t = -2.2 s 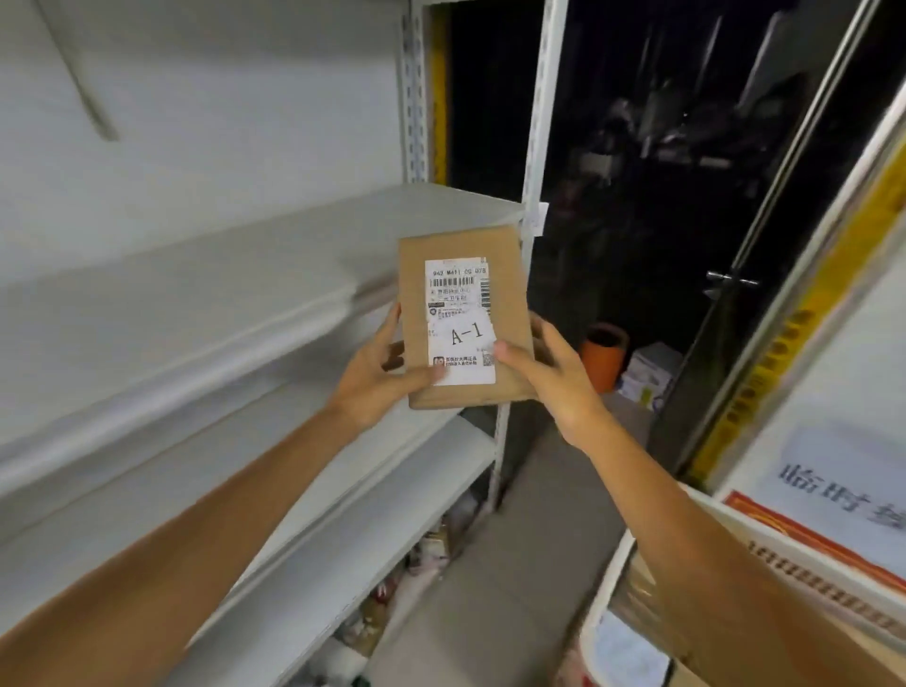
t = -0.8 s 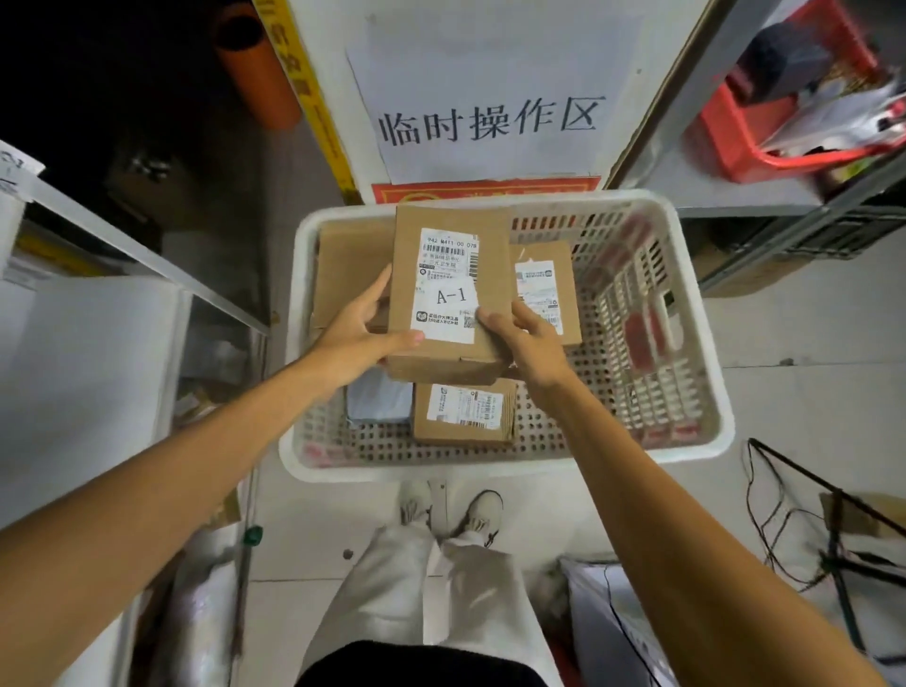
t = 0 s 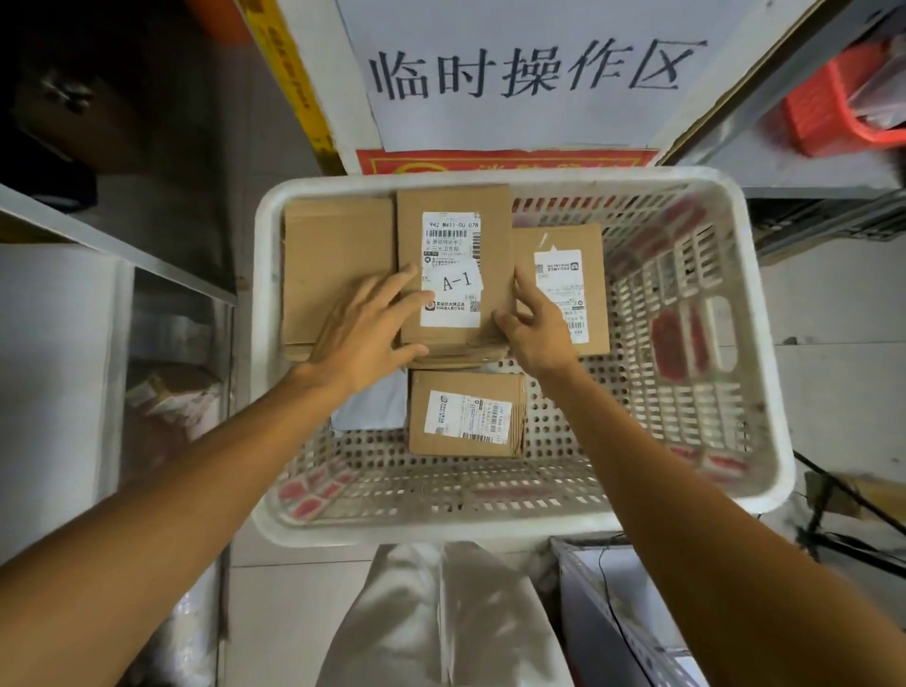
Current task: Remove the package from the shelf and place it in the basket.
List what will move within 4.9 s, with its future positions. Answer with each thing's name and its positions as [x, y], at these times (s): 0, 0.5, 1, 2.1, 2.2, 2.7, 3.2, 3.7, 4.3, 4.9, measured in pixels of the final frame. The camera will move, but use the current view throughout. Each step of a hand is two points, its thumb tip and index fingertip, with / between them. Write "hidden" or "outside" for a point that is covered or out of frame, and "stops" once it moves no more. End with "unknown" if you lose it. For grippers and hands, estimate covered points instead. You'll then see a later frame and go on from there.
left hand: [421, 348]/[428, 289] [405, 352]/[426, 301] [152, 514]/[148, 397] unknown
right hand: [500, 313]/[516, 266] [465, 342]/[488, 297] [239, 432]/[246, 307] unknown

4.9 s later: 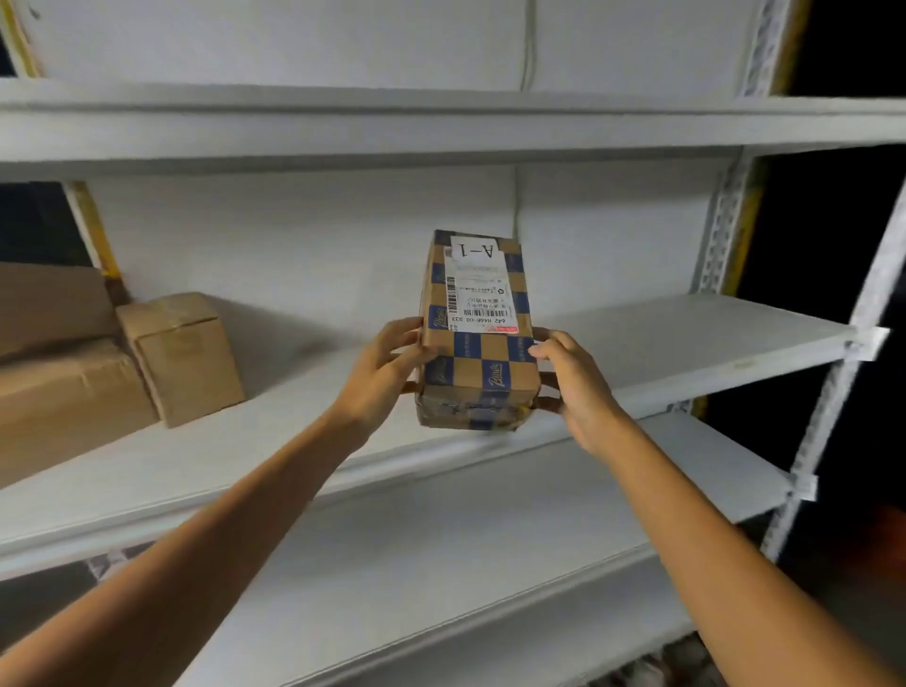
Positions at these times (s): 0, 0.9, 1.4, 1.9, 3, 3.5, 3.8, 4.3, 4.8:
blue checkered cardboard box: [477, 329] outside outside outside outside outside outside outside hidden
left hand: [431, 345]/[431, 320] outside outside outside outside outside outside outside outside
right hand: [529, 343]/[519, 336] outside outside outside outside outside outside outside outside

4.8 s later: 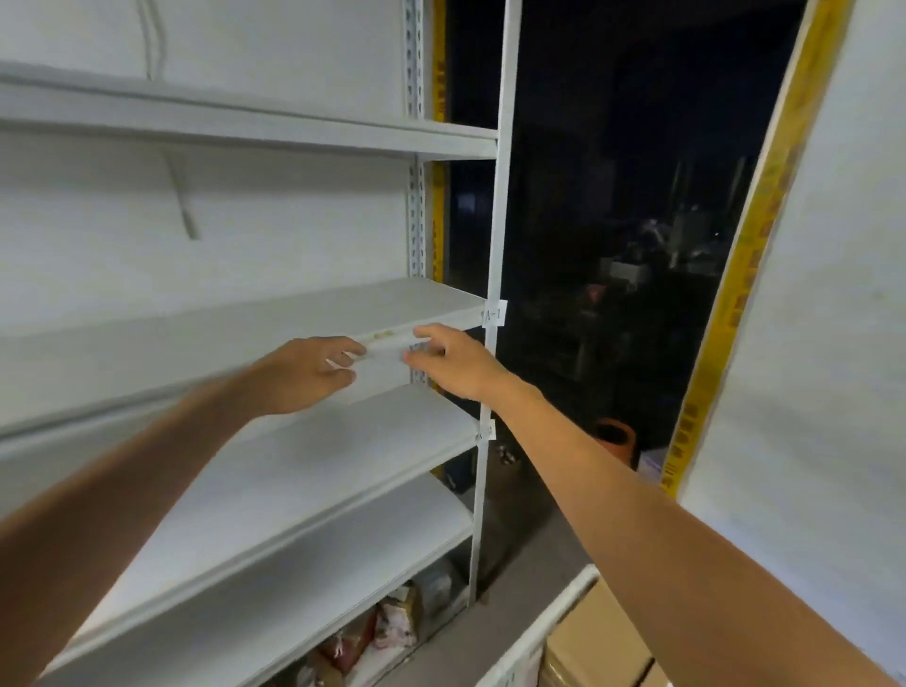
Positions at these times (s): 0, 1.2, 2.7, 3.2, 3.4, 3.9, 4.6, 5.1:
narrow taped cardboard box: hidden outside outside outside outside outside [307, 307] [562, 509]
left hand: [349, 378]/[362, 358] outside outside outside outside outside [285, 348]/[281, 297] [531, 521]/[533, 471]
right hand: [402, 352]/[411, 333] outside outside outside outside outside [326, 342]/[349, 325] [573, 542]/[606, 524]

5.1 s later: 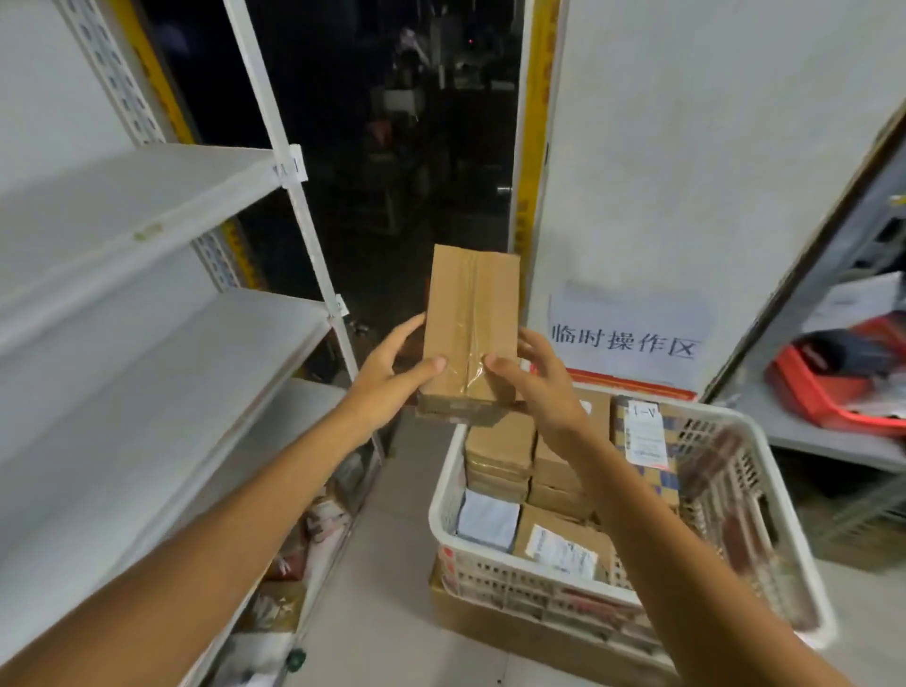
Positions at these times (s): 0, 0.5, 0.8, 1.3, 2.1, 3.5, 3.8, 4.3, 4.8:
narrow taped cardboard box: [470, 331] [579, 383] [669, 382] [763, 402] [744, 449] [713, 472] stops
left hand: [444, 357]/[424, 311] [561, 395]/[546, 362] [645, 395]/[636, 361] [727, 399]/[724, 393] [710, 465]/[736, 455] [697, 486]/[702, 478] [701, 487]/[707, 477] [687, 460]/[705, 441] [497, 370]/[495, 336]
right hand: [488, 356]/[506, 328] [591, 403]/[604, 391] [680, 406]/[693, 394] [728, 424]/[775, 404] [714, 463]/[745, 452] [698, 523]/[711, 479] [697, 519]/[714, 478] [709, 459]/[721, 446] [534, 363]/[546, 340]

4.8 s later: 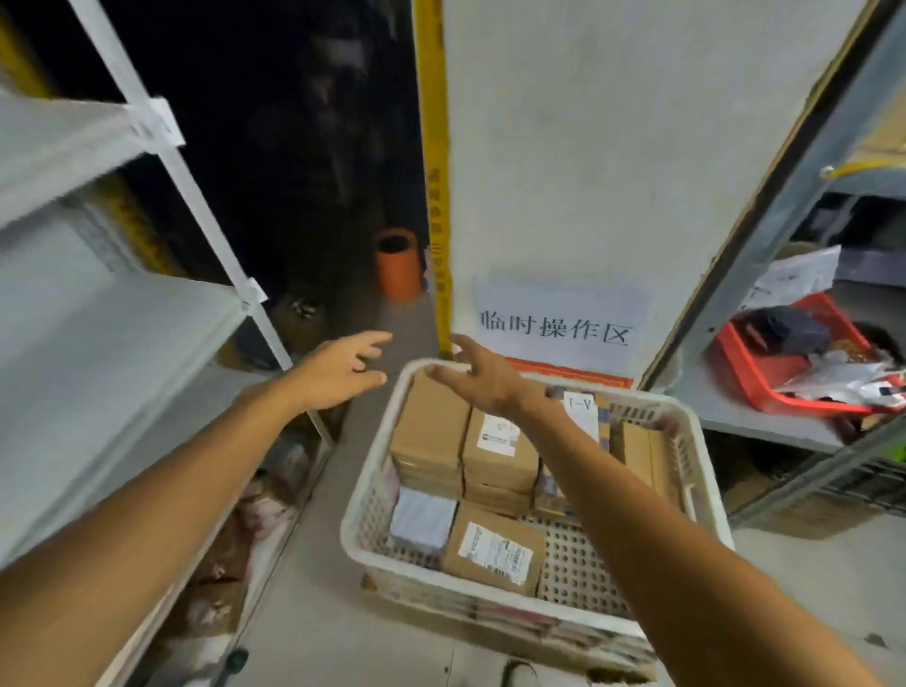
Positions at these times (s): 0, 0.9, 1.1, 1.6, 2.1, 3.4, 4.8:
right hand: [425, 367]/[449, 336] outside unknown

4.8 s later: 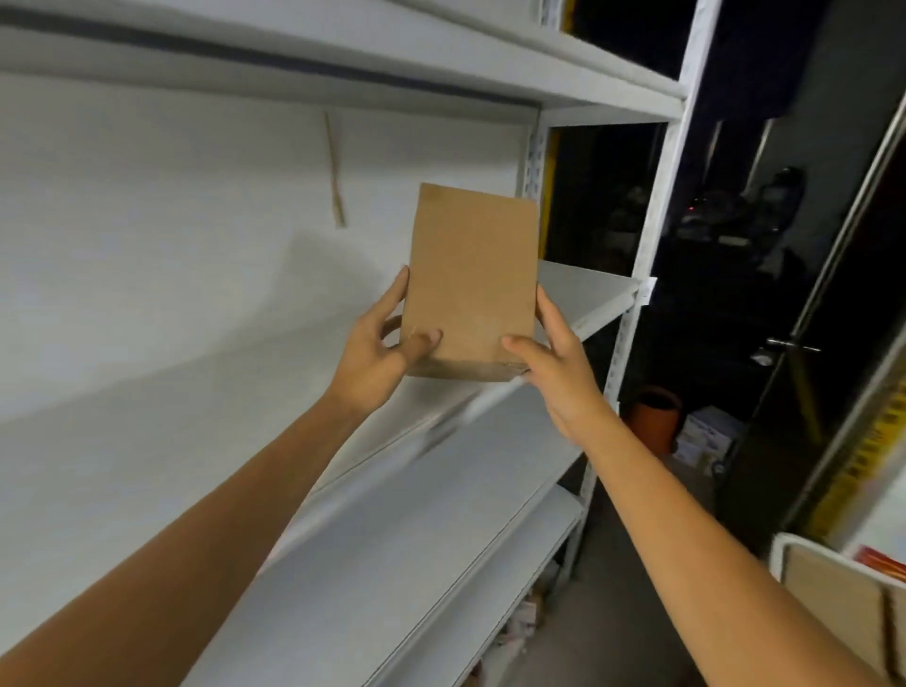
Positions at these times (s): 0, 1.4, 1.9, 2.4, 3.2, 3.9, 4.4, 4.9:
plain brown cardboard box: [471, 282] outside [894, 670] outside outside outside outside outside
left hand: [439, 326]/[405, 268] [892, 640]/[857, 579] outside/[825, 608] outside/[850, 619] outside/[871, 613] outside outside outside
right hand: [503, 339]/[523, 279] outside outside outside outside outside outside outside

